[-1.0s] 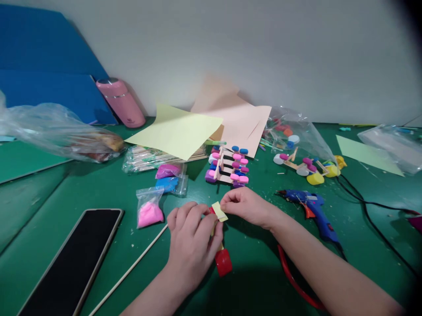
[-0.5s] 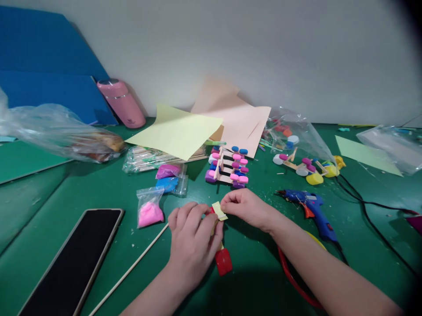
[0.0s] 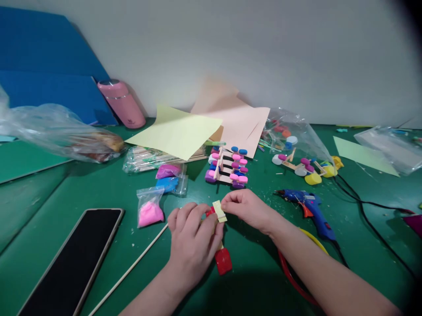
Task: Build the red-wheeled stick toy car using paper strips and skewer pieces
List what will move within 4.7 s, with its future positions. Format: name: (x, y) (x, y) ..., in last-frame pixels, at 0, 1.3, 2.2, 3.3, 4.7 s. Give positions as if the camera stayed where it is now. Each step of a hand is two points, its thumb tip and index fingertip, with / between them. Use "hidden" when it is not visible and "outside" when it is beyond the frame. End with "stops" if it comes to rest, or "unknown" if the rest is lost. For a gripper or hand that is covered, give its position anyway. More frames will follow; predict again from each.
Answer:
red-wheeled stick toy car: (220, 241) (220, 240) (222, 238) (224, 232) (224, 242)
left hand: (218, 220)/(218, 218) (217, 223)/(220, 225) (215, 218)/(220, 222) (214, 214)/(217, 201) (217, 223)/(221, 230)
right hand: (223, 208)/(224, 213) (222, 208)/(223, 213) (222, 207)/(224, 212) (227, 206)/(221, 208) (226, 217)/(231, 225)

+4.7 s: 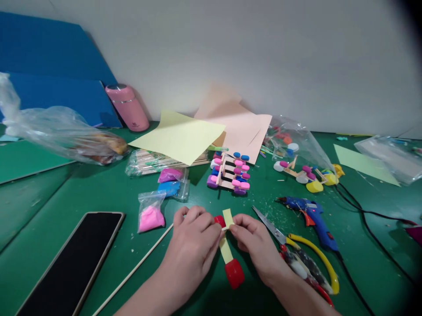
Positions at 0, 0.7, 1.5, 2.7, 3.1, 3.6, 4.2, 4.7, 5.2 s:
left hand: (219, 230)/(223, 237) (223, 235)/(233, 232) (221, 234)/(232, 234) (224, 230)/(232, 227) (223, 229)/(231, 226) (224, 229)/(231, 221) (224, 229)/(232, 228) (228, 227)/(231, 231) (227, 229)/(229, 231)
right hand: (229, 224)/(233, 232) (232, 228)/(240, 234) (230, 208)/(232, 214) (239, 237)/(236, 241) (244, 228)/(245, 235) (234, 230)/(240, 241) (231, 225)/(231, 232) (233, 227)/(229, 231) (231, 227)/(227, 231)

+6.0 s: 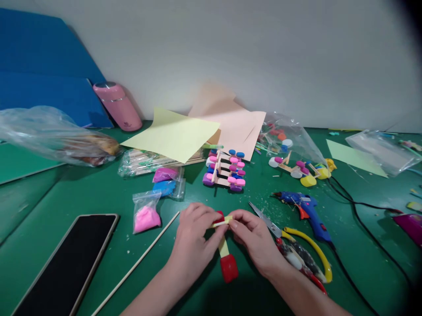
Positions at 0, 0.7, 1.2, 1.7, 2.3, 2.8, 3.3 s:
red-wheeled stick toy car: (224, 248) (213, 256) (213, 242) (223, 247) (235, 253) (240, 245) (238, 243)
left hand: (223, 224)/(224, 224) (227, 235)/(231, 240) (219, 248)/(220, 231) (228, 255)/(233, 264) (238, 259)/(238, 277) (250, 253)/(246, 266) (252, 259)/(245, 270)
right hand: (228, 220)/(227, 223) (231, 234)/(228, 236) (229, 243)/(232, 246) (228, 257)/(227, 260) (235, 267)/(233, 268) (246, 258)/(241, 259) (248, 255)/(243, 263)

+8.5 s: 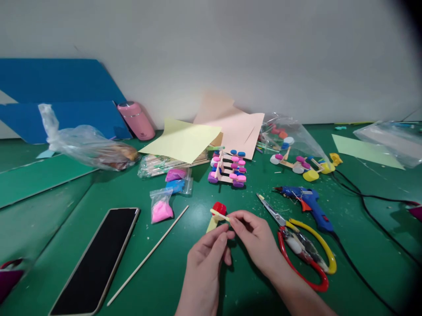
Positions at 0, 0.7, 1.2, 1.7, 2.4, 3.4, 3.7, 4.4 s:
red-wheeled stick toy car: (214, 222) (214, 246) (215, 242) (215, 242) (216, 242) (212, 244) (213, 245) (215, 247)
left hand: (227, 234)/(229, 228) (219, 224)/(226, 221) (217, 223)/(225, 220) (219, 223)/(224, 223) (218, 224)/(223, 221) (210, 227)/(213, 218) (207, 225)/(213, 225) (207, 230)/(212, 217)
right hand: (231, 219)/(226, 223) (223, 219)/(222, 225) (223, 219)/(223, 227) (223, 218)/(224, 227) (229, 218)/(224, 218) (221, 227)/(216, 219) (219, 223)/(215, 224) (221, 224)/(217, 224)

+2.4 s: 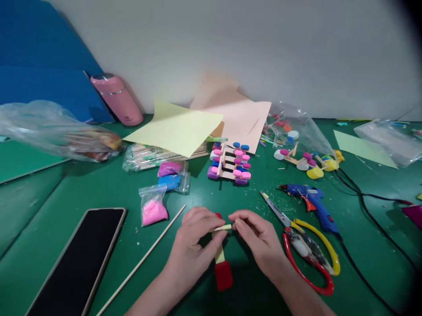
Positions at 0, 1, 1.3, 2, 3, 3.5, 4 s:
red-wheeled stick toy car: (220, 253) (213, 265) (215, 271) (221, 282) (228, 264) (230, 249) (227, 243)
left hand: (223, 230)/(229, 228) (213, 234)/(217, 224) (210, 233)/(216, 231) (209, 237)/(215, 222) (205, 233)/(204, 216) (197, 256)/(196, 239) (211, 265)/(214, 254)
right hand: (235, 223)/(228, 223) (226, 234)/(220, 224) (224, 230)/(219, 231) (226, 231)/(220, 230) (225, 278)/(232, 247) (231, 257)/(232, 236) (233, 246)/(236, 223)

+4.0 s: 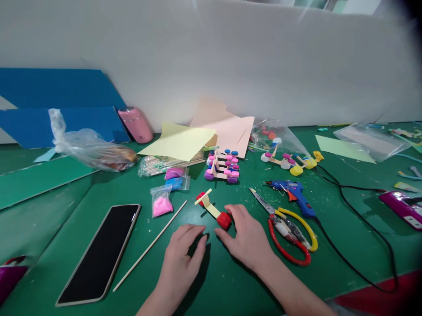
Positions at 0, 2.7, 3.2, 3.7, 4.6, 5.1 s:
scissors with red and yellow handles: (282, 226) hidden hidden (287, 238) (272, 216) (272, 216)
small yellow paper scrap: (253, 190) (238, 217) (229, 214) (187, 212) hidden hidden
left hand: (206, 237)/(208, 230) (245, 219)/(245, 225) (230, 210)/(228, 217) (190, 210)/(193, 211) (258, 247)/(268, 268) (272, 257)/(262, 275)

